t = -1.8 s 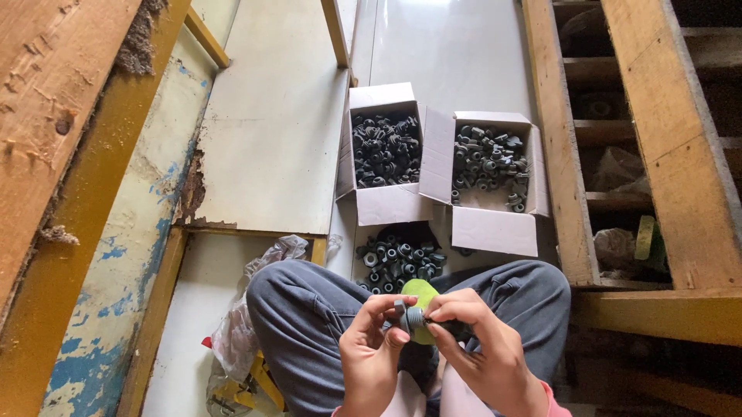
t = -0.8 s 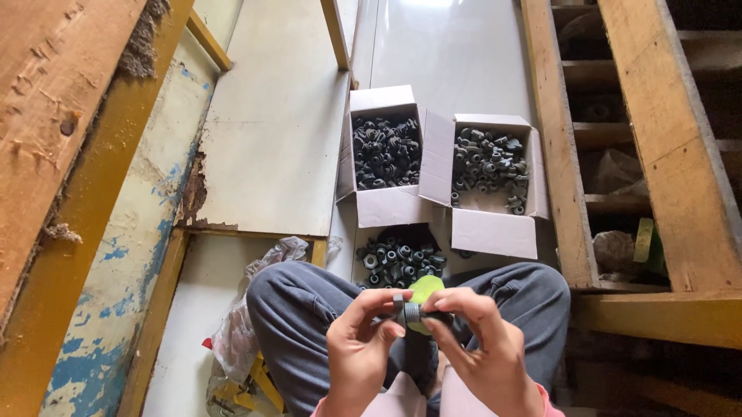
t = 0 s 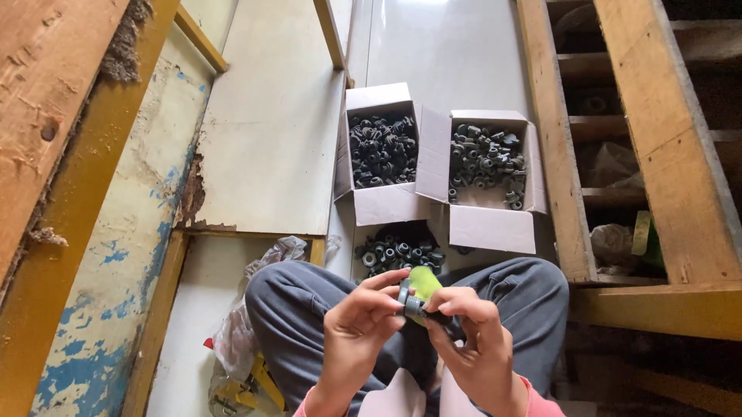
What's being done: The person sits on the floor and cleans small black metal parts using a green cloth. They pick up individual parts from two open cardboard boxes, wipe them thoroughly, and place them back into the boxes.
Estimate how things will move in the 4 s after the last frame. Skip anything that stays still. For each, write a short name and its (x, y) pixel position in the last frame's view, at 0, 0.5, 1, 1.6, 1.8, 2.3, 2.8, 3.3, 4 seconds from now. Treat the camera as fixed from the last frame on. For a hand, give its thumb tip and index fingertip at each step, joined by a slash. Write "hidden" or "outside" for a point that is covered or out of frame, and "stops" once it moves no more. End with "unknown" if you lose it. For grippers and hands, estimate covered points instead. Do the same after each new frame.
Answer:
green and black cloth: (427, 290) (413, 331) (428, 291) (407, 285) (417, 295) (436, 333) (401, 275) (415, 283) (423, 296)
small dark threaded metal part: (409, 301) (411, 298) (399, 299) (401, 297) (415, 301) (393, 309) (405, 293) (407, 306) (404, 315)
left hand: (401, 317)/(396, 308) (395, 307)/(400, 298) (391, 308)/(386, 272) (401, 309)/(391, 274) (417, 312)/(404, 279) (380, 307)/(397, 294) (405, 303)/(399, 293) (394, 294)/(404, 291) (401, 318)/(406, 306)
right hand: (432, 326)/(447, 314) (432, 293)/(432, 280) (453, 287)/(453, 285) (423, 305)/(419, 292) (427, 296)/(431, 305) (454, 279)/(452, 277) (424, 307)/(423, 306) (435, 302)/(415, 298) (438, 316)/(425, 309)

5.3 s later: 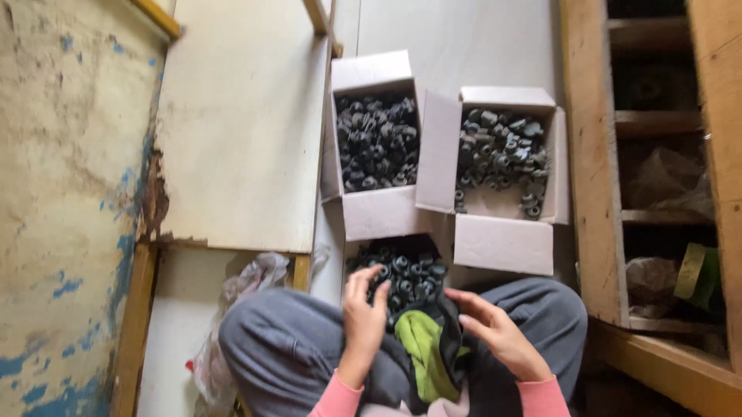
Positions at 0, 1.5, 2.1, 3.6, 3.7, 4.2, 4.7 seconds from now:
green and black cloth: (428, 347) (439, 317) (439, 341) (436, 380) (440, 375) (431, 373) (439, 396)
small black metal knob part: hidden hidden (463, 260) (410, 409) (409, 401) (408, 398) outside
left hand: (385, 284)/(381, 269) (454, 202)/(457, 203) (451, 262)/(445, 267) (415, 416)/(410, 388) (413, 410)/(410, 382) (402, 404)/(413, 379) outside/(414, 413)
right hand: (458, 319)/(444, 292) (458, 304)/(435, 291) (457, 305)/(454, 299) (442, 377)/(455, 350) (439, 387)/(455, 351) (430, 385)/(426, 384) (438, 396)/(439, 402)

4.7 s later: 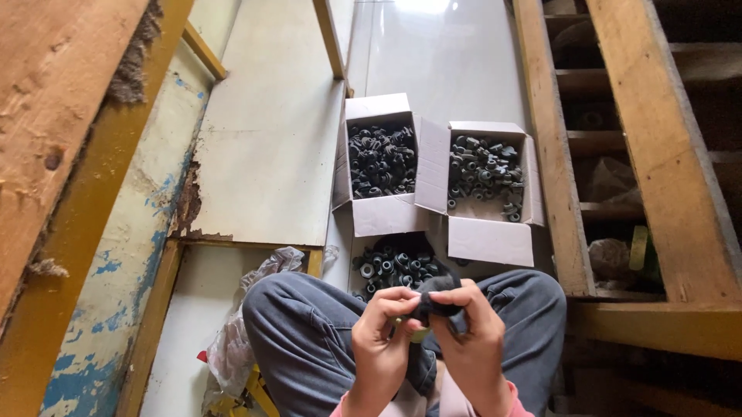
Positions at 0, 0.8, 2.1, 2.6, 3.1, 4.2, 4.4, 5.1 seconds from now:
green and black cloth: (436, 301) (443, 307) (436, 285) (440, 300) (444, 296) (427, 315) (424, 319) (424, 310)
small black metal knob part: (419, 306) (415, 310) (414, 300) (422, 302) (405, 301) (410, 318) stops
left hand: (415, 316)/(417, 307) (400, 307)/(413, 299) (417, 307)/(411, 302) (424, 310)/(425, 283) (389, 300)/(405, 290) (398, 300)/(409, 317) (400, 302)/(411, 316) (398, 296)/(411, 315)
right hand: (435, 306)/(436, 302) (446, 311)/(460, 311) (442, 296)/(439, 280) (447, 297)/(450, 291) (467, 303)/(474, 287) (432, 316)/(428, 299) (429, 318)/(422, 298) (428, 325)/(426, 313)

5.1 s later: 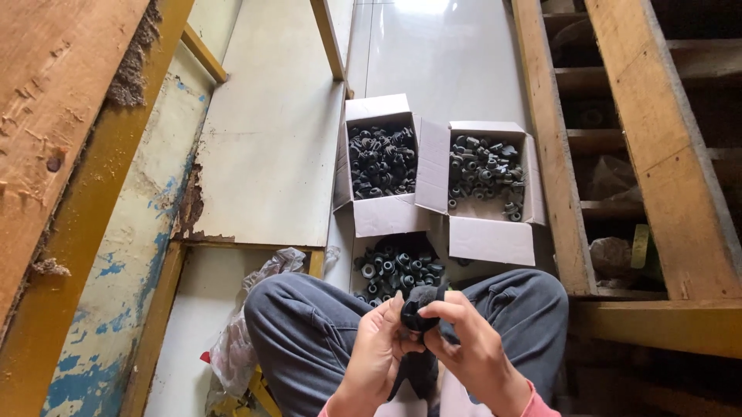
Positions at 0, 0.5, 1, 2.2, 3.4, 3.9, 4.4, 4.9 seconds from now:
green and black cloth: (424, 310) (428, 311) (425, 313) (429, 303) (430, 317) (434, 313) (439, 341) (437, 314)
small black metal knob part: (413, 316) (417, 317) (412, 315) (414, 308) (419, 321) (418, 317) (432, 320) (401, 316)
left hand: (399, 296)/(413, 315) (406, 313)/(404, 326) (402, 305)/(403, 322) (415, 325)/(414, 295) (429, 344)/(411, 328) (423, 329)/(419, 305) (423, 342)/(440, 338) (389, 326)/(397, 301)
right hand: (429, 325)/(426, 313) (434, 326)/(432, 305) (436, 325)/(424, 308) (434, 322)/(432, 322) (438, 326)/(438, 315) (428, 332)/(430, 328) (425, 306)/(428, 315) (452, 303)/(451, 296)

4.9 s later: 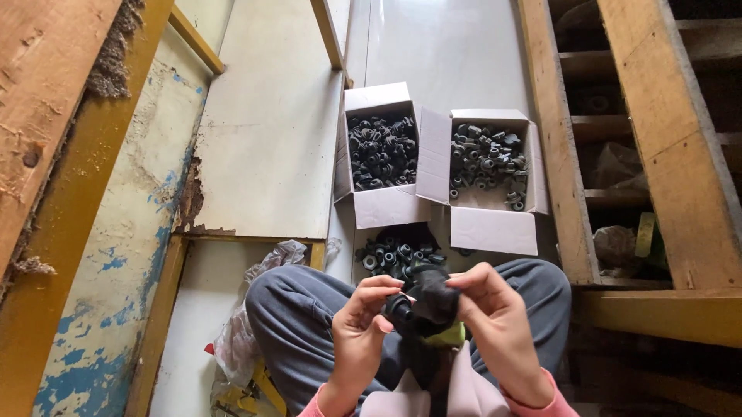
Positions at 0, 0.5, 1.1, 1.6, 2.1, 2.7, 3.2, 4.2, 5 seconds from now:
green and black cloth: (437, 307) (419, 305) (413, 296) (428, 293) (410, 291) (425, 306) (423, 304) (421, 309) (427, 309)
small black metal knob part: (400, 309) (400, 302) (407, 315) (411, 298) (411, 310) (404, 303) (407, 303) (407, 315) (411, 316)
left hand: (388, 320)/(397, 294) (407, 316)/(392, 273) (421, 329)/(413, 302) (417, 310)/(405, 286) (424, 322)/(413, 292) (403, 313)/(397, 290) (423, 325)/(397, 281) (415, 328)/(404, 301) (421, 330)/(405, 305)
right hand: (452, 296)/(451, 289) (426, 311)/(423, 300) (424, 312)/(418, 311) (438, 304)/(435, 298) (427, 311)/(420, 309) (430, 312)/(432, 306) (434, 306)/(433, 301) (435, 315)/(430, 311) (434, 325)/(436, 317)

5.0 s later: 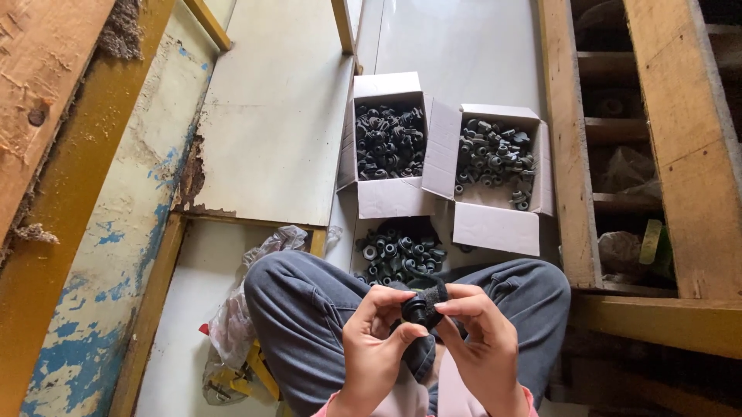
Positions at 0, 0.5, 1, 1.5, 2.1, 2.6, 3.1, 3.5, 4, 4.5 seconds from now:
green and black cloth: (432, 303) (435, 300) (428, 287) (459, 298) (438, 302) (445, 301) (442, 305) (441, 304) (438, 302) (436, 300)
small black metal knob part: (416, 309) (423, 309) (423, 303) (411, 294) (418, 296) (422, 300) (428, 310) (421, 307) stops
left hand: (426, 324)/(410, 298) (432, 327)/(412, 306) (425, 322)/(407, 303) (408, 312)/(400, 285) (423, 313)/(408, 286) (434, 320)/(408, 288) (431, 321)/(428, 286) (430, 327)/(408, 294) (430, 321)/(422, 284) (424, 321)/(417, 281)
right hand: (439, 319)/(441, 312) (439, 319)/(448, 318) (421, 329)/(432, 330) (480, 289)/(465, 301) (437, 309)/(438, 302) (444, 311)/(448, 303) (445, 311)/(443, 299) (439, 320)/(444, 298) (445, 309)/(445, 297) (446, 306)/(444, 297)

